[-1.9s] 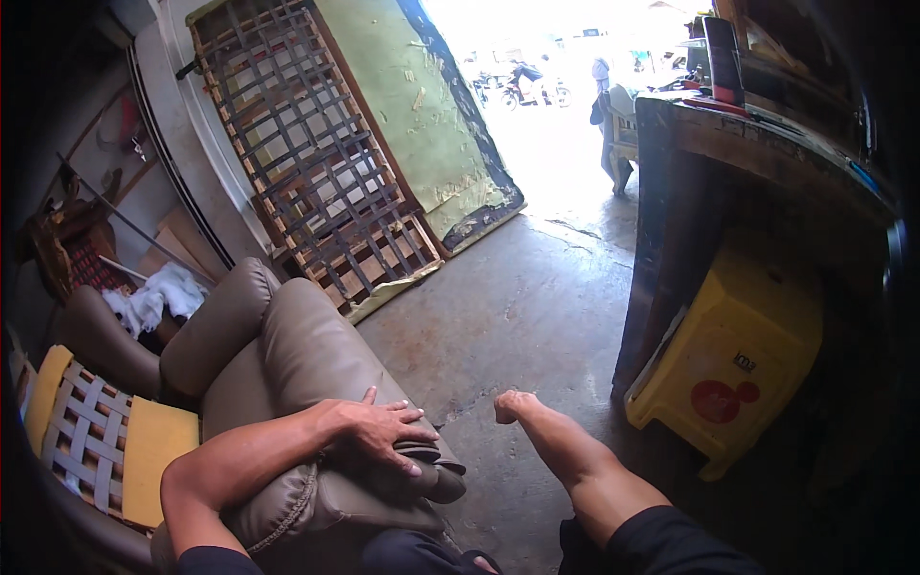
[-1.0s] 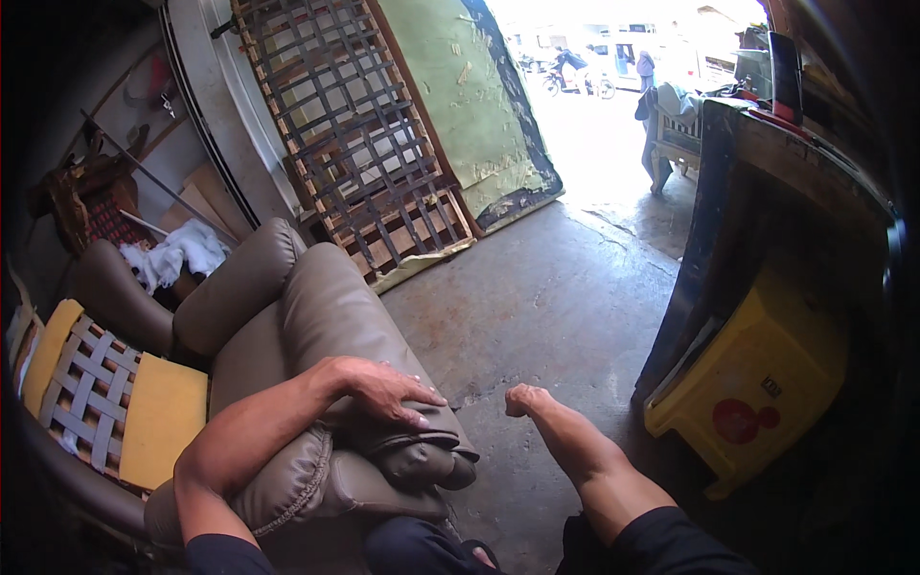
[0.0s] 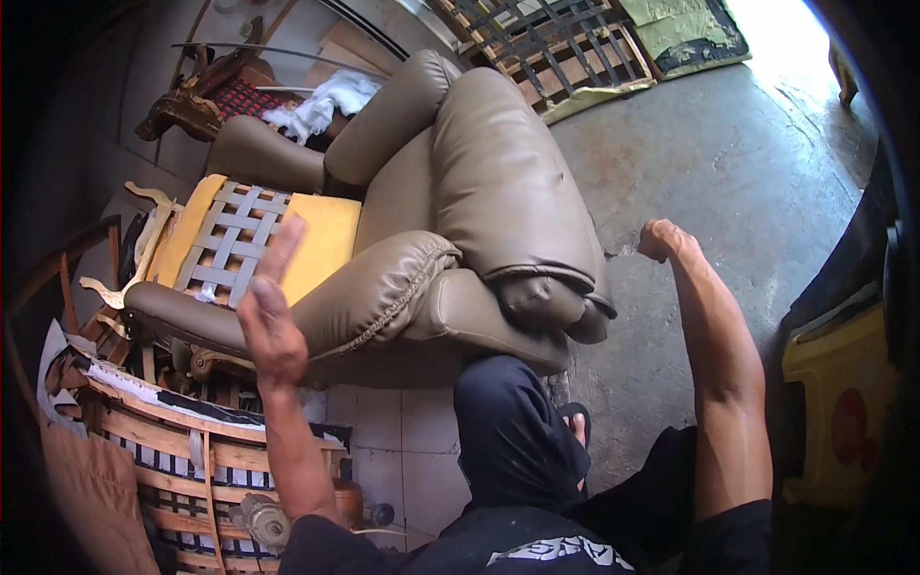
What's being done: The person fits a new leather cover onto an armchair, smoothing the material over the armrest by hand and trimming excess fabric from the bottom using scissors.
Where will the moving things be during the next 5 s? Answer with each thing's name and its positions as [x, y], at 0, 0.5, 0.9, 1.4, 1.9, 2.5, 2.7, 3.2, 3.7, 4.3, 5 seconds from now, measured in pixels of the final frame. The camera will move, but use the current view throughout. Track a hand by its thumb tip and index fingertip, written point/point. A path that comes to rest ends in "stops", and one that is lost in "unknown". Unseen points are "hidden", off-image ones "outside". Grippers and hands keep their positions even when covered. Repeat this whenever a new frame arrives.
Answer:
left hand: [275, 275]/[308, 230] [376, 299]/[370, 257] [383, 281]/[360, 260] [371, 328]/[326, 284] [348, 321]/[325, 282] [336, 336]/[320, 294] [342, 337]/[312, 294] [284, 377]/[267, 343] [264, 341]/[273, 322] [259, 346]/[267, 327] [471, 390]/[467, 385]
right hand: [650, 245]/[652, 250] [649, 240]/[652, 248] [650, 241]/[653, 248] [651, 246]/[651, 249] [659, 244]/[664, 253] [658, 247]/[662, 256] [656, 245]/[659, 253] [660, 249]/[664, 257] [665, 252]/[669, 259] [702, 284]/[709, 297] [675, 284]/[681, 283]

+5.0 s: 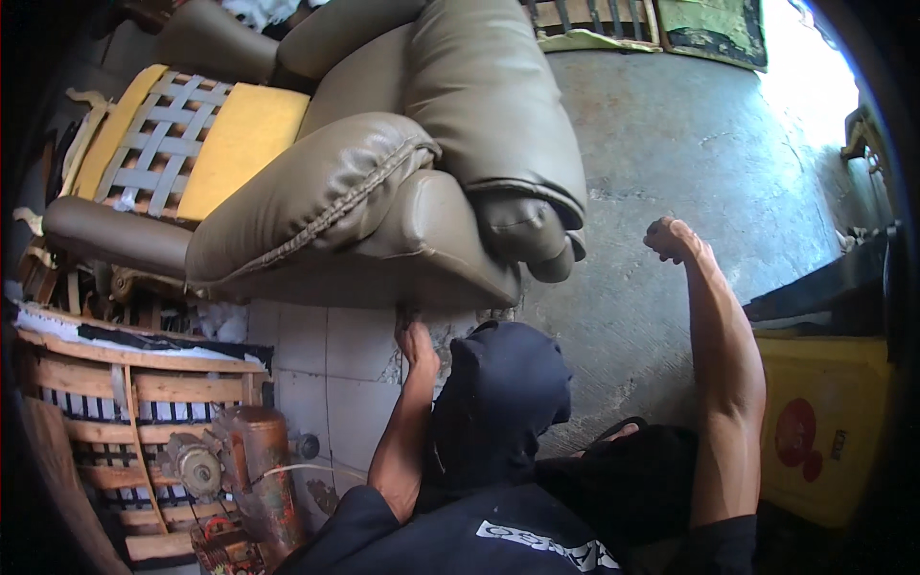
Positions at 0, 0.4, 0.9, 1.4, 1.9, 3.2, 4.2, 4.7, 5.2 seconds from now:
orange-handled scissors: hidden hidden hidden hidden hidden [699, 311] [683, 356] [678, 372] [590, 279]
left hand: [404, 319]/[399, 313] [400, 316]/[402, 308] [405, 317]/[404, 307] [437, 295]/[426, 277] [479, 277]/[472, 258] [427, 309]/[422, 296] [416, 324]/[417, 316] [424, 326]/[426, 316] [406, 346]/[406, 332]
right hand: [637, 244]/[642, 245] [663, 254]/[660, 258] [648, 249]/[644, 248] [643, 249]/[639, 246] [648, 241]/[647, 241] [696, 328]/[700, 308] [672, 373]/[675, 354] [666, 380]/[662, 360] [537, 333]/[542, 306]

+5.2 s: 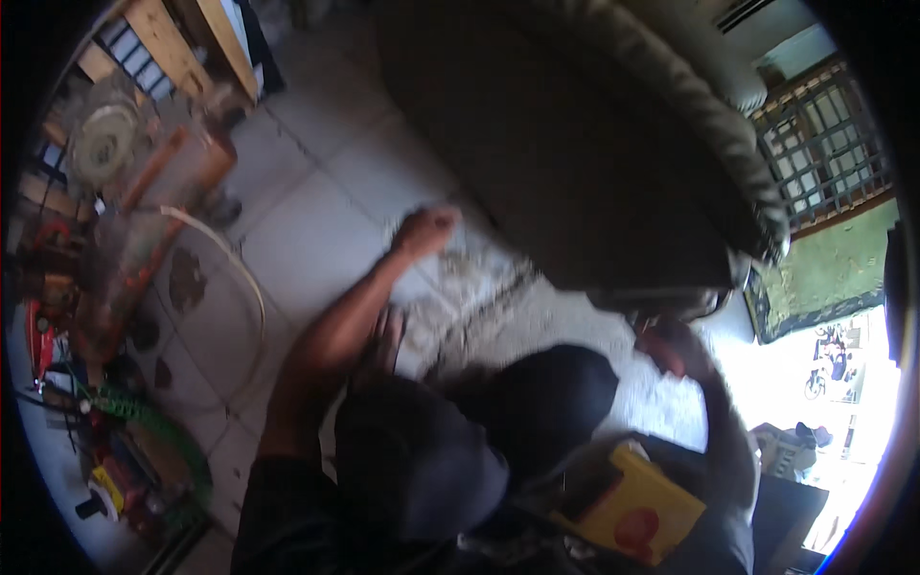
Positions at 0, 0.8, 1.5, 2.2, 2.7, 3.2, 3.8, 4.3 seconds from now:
orange-handled scissors: [654, 342] [530, 306] [533, 301] [534, 277] [535, 290] [534, 280] [535, 291] [529, 287]
left hand: [451, 229]/[457, 217] [479, 234]/[508, 217] [485, 226]/[506, 217] [486, 238]/[508, 215] [480, 249]/[510, 215] stops
right hand: [629, 347]/[635, 332] [506, 287]/[514, 303] [505, 279]/[516, 301] [508, 252]/[515, 285] [504, 275]/[522, 291] [513, 273]/[536, 271] [504, 279]/[519, 295] [501, 271]/[505, 295]

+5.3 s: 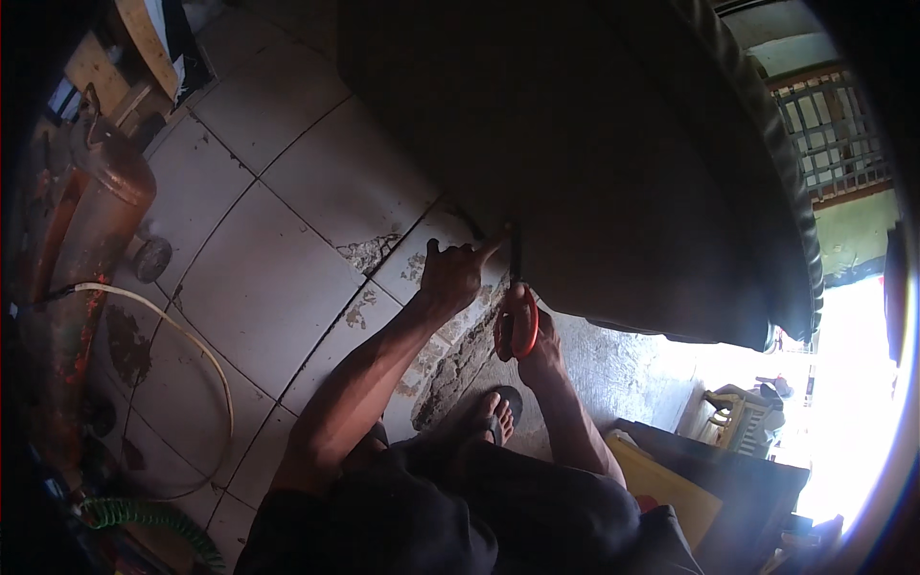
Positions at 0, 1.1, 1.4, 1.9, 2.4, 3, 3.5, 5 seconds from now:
right hand: [525, 291]/[502, 322] [514, 279]/[499, 299] [500, 304]/[525, 310] [500, 301]/[520, 300] [496, 286]/[516, 289] [507, 292]/[495, 312] [505, 291]/[490, 306] [512, 291]/[507, 322]

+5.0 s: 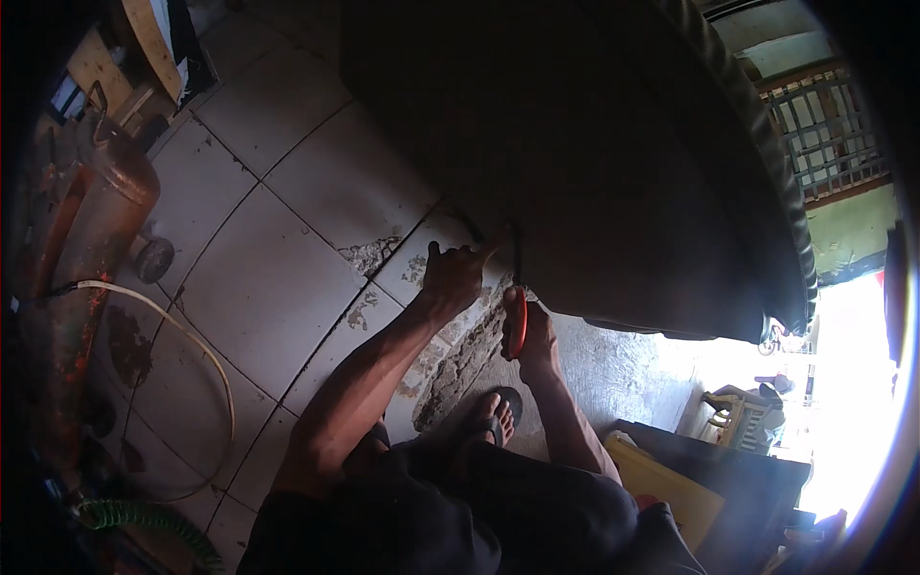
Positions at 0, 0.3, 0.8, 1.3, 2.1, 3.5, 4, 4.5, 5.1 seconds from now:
orange-handled scissors: [519, 295] [515, 292] [523, 293] [521, 284] [520, 293] [530, 316] [532, 319] [505, 407] [522, 436]
left hand: [472, 271]/[502, 228] [468, 271]/[499, 228] [472, 268]/[503, 229] [468, 274]/[497, 230] [473, 271]/[502, 228] [504, 239]/[501, 232] [492, 252]/[489, 238] [479, 239]/[477, 225] [423, 282]/[437, 243]
right hand: [510, 291]/[506, 322] [503, 297]/[517, 326] [510, 295]/[519, 326] [510, 285]/[520, 301] [521, 287]/[511, 315] [520, 320]/[522, 339] [514, 326]/[517, 338] [503, 422]/[514, 418] [520, 448]/[528, 454]

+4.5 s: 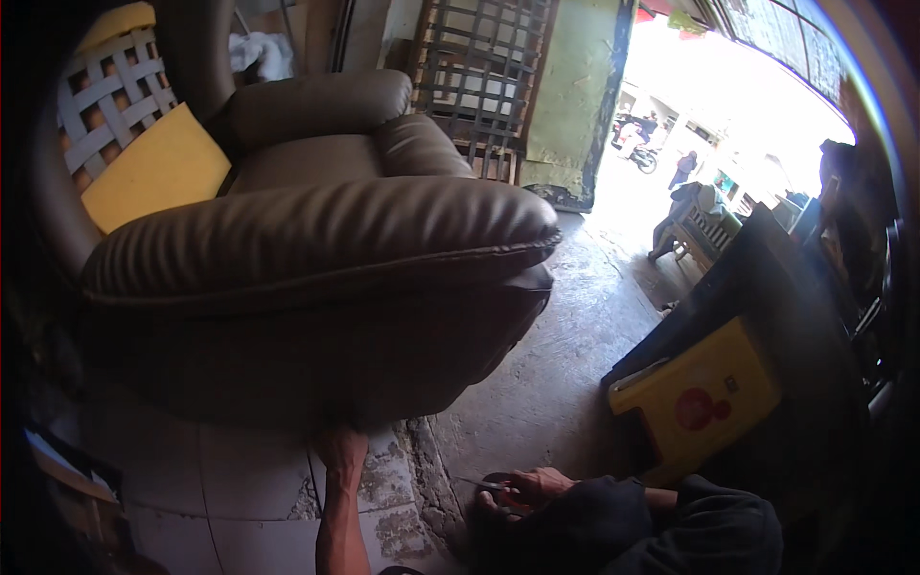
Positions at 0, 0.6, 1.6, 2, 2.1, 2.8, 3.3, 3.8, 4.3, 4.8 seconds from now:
orange-handled scissors: [500, 489] [560, 469] [554, 454] [554, 452] [553, 452] [527, 465] [423, 444] [402, 435] [404, 435] [396, 442]
left hand: [351, 421]/[341, 414] [350, 486]/[329, 456] [354, 423]/[347, 413] [349, 424]/[347, 419] [348, 427]/[346, 422] [350, 423]/[344, 418] [348, 424]/[342, 420] [345, 424]/[337, 421] stops
right hand: [509, 499]/[516, 486] [568, 477]/[579, 472] [555, 465]/[569, 458] [554, 465]/[568, 457] [553, 465]/[567, 457] [528, 471]/[540, 467] [427, 444]/[436, 456] [405, 427]/[419, 447] [404, 432]/[413, 447] [399, 435]/[404, 454]

